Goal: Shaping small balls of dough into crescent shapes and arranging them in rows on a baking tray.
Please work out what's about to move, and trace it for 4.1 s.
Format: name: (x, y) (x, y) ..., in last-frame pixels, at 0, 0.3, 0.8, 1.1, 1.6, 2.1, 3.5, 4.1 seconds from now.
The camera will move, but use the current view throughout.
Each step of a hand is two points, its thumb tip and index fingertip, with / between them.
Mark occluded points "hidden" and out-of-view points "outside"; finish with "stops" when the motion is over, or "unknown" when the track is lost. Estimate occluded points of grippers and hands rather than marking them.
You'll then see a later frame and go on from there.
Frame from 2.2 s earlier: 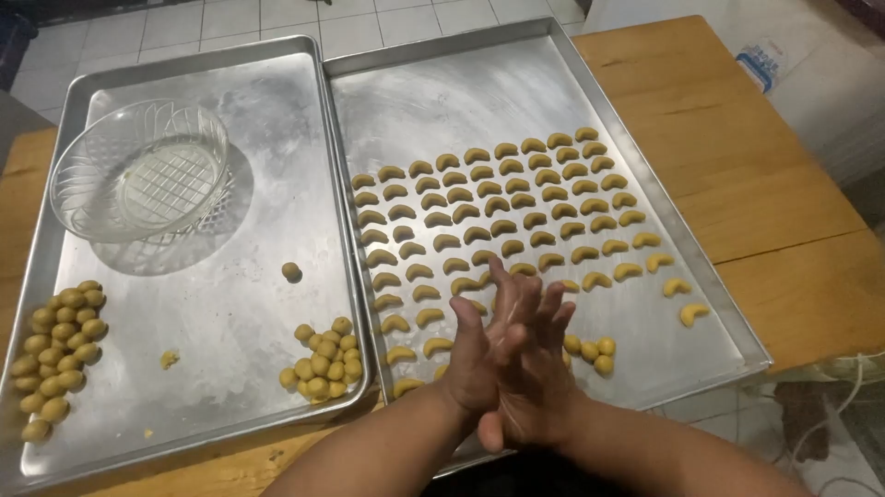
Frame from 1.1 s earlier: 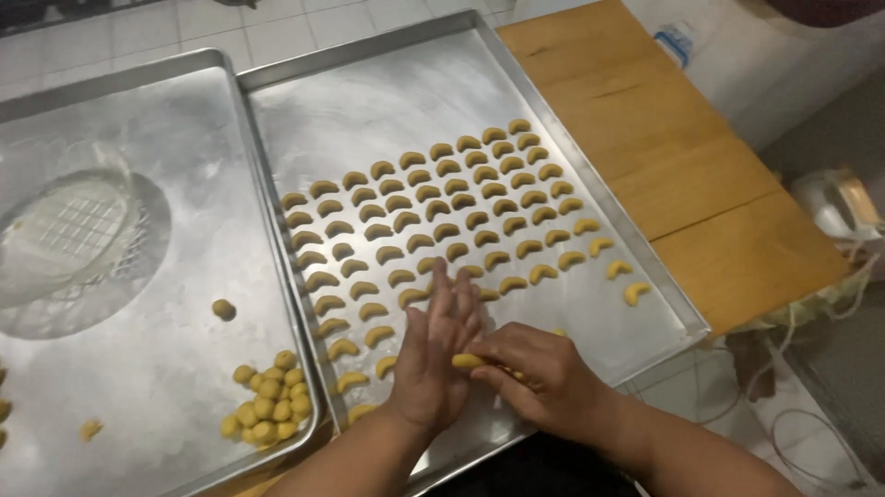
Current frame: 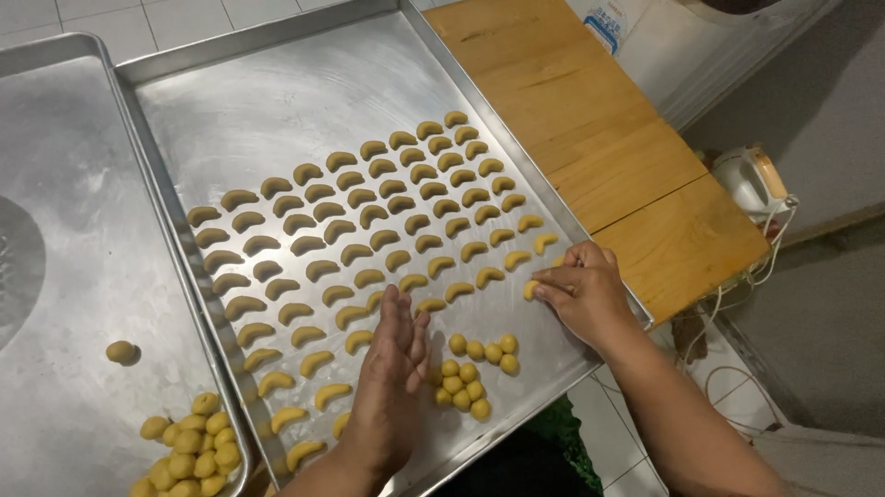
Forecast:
yellow dough piece: (507, 344) (507, 344) (524, 370) (520, 380) (410, 387) hidden hidden (406, 383)
left hand: (387, 341)/(390, 290) (382, 334)/(395, 287) (393, 331)/(410, 294) (401, 334)/(420, 300) (345, 313)/(437, 288) (340, 361)/(380, 303) (330, 344)/(434, 277) (321, 331)/(403, 276)
right hand: (536, 288)/(535, 271) (542, 295)/(540, 270) (513, 389)/(524, 369) (506, 399)/(518, 383) (416, 390)/(384, 306) (399, 440)/(392, 282) (420, 395)/(432, 256) (413, 399)/(406, 370)

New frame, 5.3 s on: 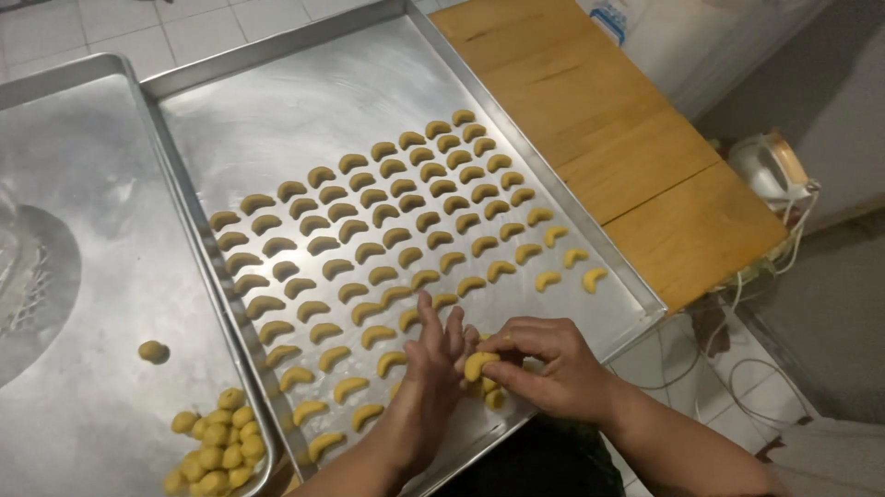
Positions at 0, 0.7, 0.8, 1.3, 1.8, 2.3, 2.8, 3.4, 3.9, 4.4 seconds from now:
yellow dough piece: (478, 363) (561, 311) (560, 311) (561, 312) (560, 308) stops
yellow dough piece: (525, 369) (525, 369) (525, 369) (525, 369) (525, 369) (525, 369) (420, 384) hidden hidden hidden
left hand: (402, 337)/(443, 290) (405, 335)/(430, 293) (403, 332)/(429, 292) (408, 336)/(434, 297) (406, 334)/(434, 296) (415, 335)/(432, 294) (384, 316)/(450, 294) (325, 322)/(405, 268) (345, 330)/(416, 276) (352, 330)/(408, 287)
right hand: (481, 367)/(471, 363) (566, 316)/(562, 297) (565, 314)/(561, 295) (567, 326)/(563, 299) (565, 313)/(558, 298) (532, 387)/(559, 366) (424, 391)/(413, 366) (379, 352)/(404, 245) (397, 311)/(435, 236) outside/(384, 372)

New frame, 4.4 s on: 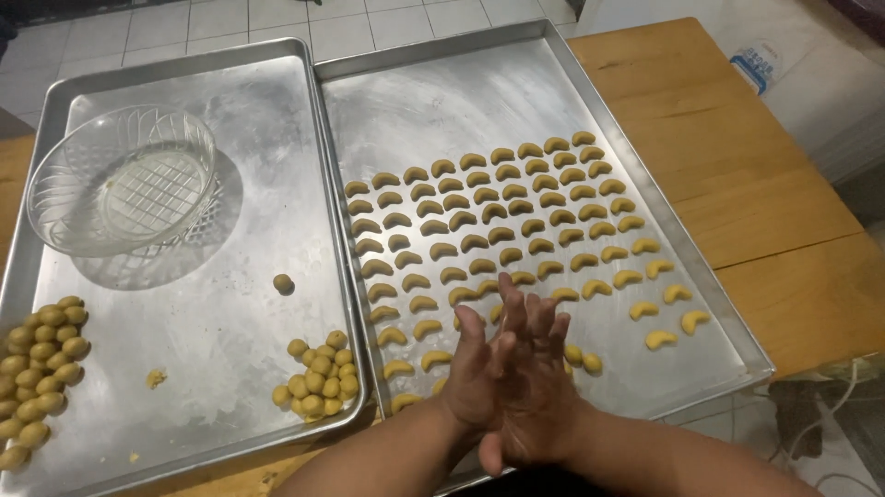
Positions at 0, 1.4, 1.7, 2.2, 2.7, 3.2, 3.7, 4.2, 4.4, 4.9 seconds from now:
yellow dough piece: hidden hidden (513, 363) (518, 368) (533, 359) (606, 327) stops
yellow dough piece: (592, 363) (592, 363) (592, 363) (592, 363) (592, 363) (592, 363) (591, 362) (523, 375) (503, 363) hidden
left hand: (458, 305)/(515, 279) (464, 318)/(525, 269) (450, 294)/(534, 272) (464, 309)/(510, 271) (497, 323)/(498, 274) (466, 297)/(493, 274) (472, 296)/(504, 279) (489, 301)/(544, 285) (461, 285)/(539, 270) (463, 307)/(551, 260)
right hand: (496, 473)/(501, 341) (509, 379)/(557, 279) (579, 344)/(568, 233) (519, 381)/(514, 360) (522, 366)/(525, 349) (606, 331)/(605, 317) (587, 377)/(597, 354) (521, 389)/(516, 364) (524, 380)/(508, 327) (500, 365)/(548, 253)

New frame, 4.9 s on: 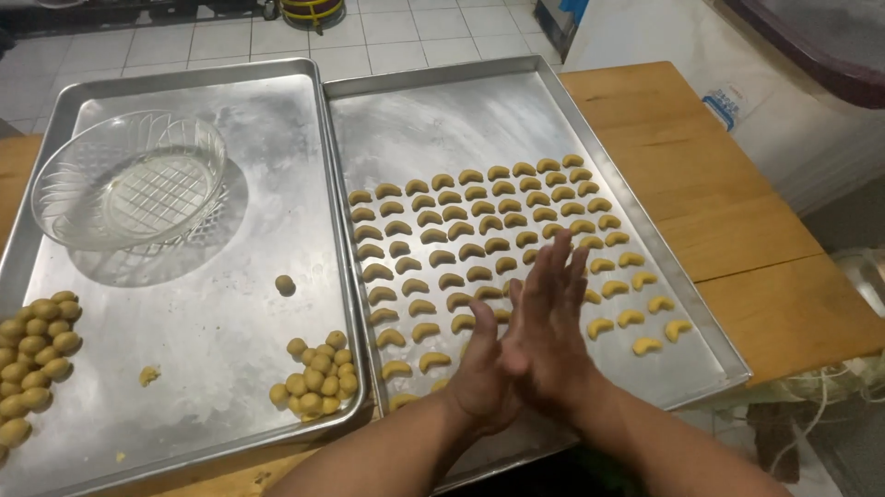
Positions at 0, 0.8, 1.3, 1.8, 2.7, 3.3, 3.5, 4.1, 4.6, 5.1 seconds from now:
yellow dough piece: hidden hidden hidden hidden (528, 372) (613, 361) (601, 362) (608, 357) (617, 351) (617, 351)
yellow dough piece: (565, 359) (565, 359) (565, 359) (565, 359) (565, 359) (565, 359) (565, 359) (565, 359) (505, 356) hidden
left hand: (468, 301)/(548, 263) (468, 313)/(543, 269) (462, 310)/(523, 273) (457, 302)/(536, 277) (507, 326)/(521, 278) (481, 303)/(505, 283) (480, 302)/(505, 282) (479, 303)/(505, 283) (471, 287)/(531, 280) (466, 300)/(541, 275)
right hand: (503, 354)/(548, 252) (524, 393)/(553, 264) (501, 427)/(490, 304) (518, 356)/(564, 254) (531, 380)/(529, 363) (616, 365)/(620, 346) (606, 367)/(607, 347) (564, 380)/(559, 358) (510, 376)/(500, 337) (538, 344)/(552, 238)

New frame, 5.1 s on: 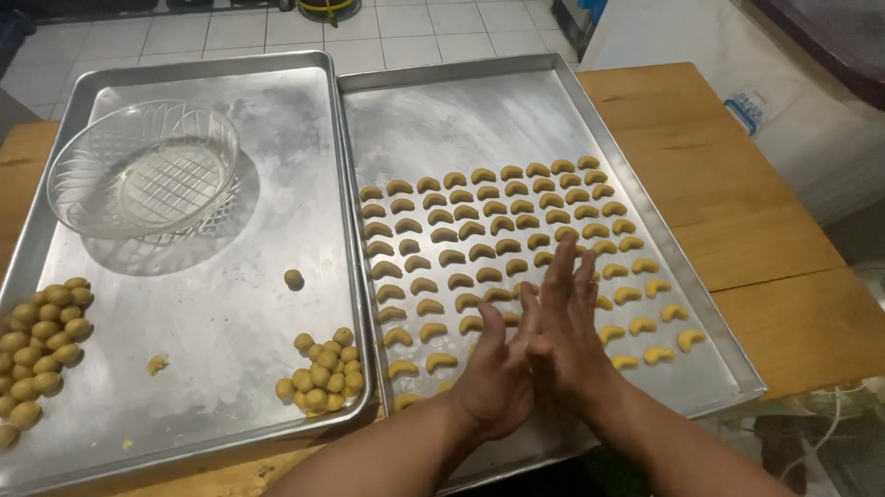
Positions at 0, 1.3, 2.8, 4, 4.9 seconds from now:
yellow dough piece: hidden hidden (529, 376) (570, 351) hidden
yellow dough piece: (563, 351) (563, 351) (563, 351) (563, 351) (509, 364)
left hand: (476, 302)/(552, 279) (470, 308)/(531, 273) (516, 328)/(532, 279) (479, 306)/(500, 285) (473, 290)/(544, 284)
right hand: (549, 351)/(566, 242) (505, 444)/(515, 309) (530, 386)/(527, 368) (573, 358)/(573, 337) (556, 352)/(520, 297)

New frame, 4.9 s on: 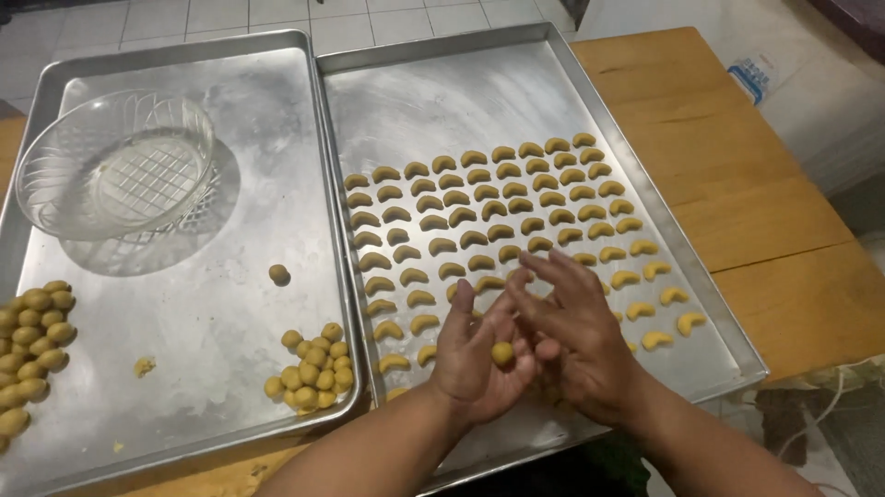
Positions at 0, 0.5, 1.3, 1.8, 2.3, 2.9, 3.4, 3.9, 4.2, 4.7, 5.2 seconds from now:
yellow dough piece: (502, 353) hidden hidden hidden (508, 352) (532, 365) (597, 349) (577, 370) stops
left hand: (462, 280)/(537, 269) (469, 306)/(560, 264) (474, 322)/(544, 274) (452, 301)/(524, 259) (442, 284)/(521, 259) (513, 329)/(521, 276) (477, 301)/(495, 263) (468, 297)/(492, 265) (469, 298)/(494, 267) stops
right hand: (547, 345)/(509, 287) (483, 316)/(554, 250) (498, 434)/(524, 302) (493, 418)/(531, 291) (512, 375)/(530, 322) (531, 371)/(524, 353) (600, 357)/(599, 339) (578, 377)/(578, 357) (589, 351)/(586, 322) (570, 338)/(570, 319) (583, 381)/(588, 362)

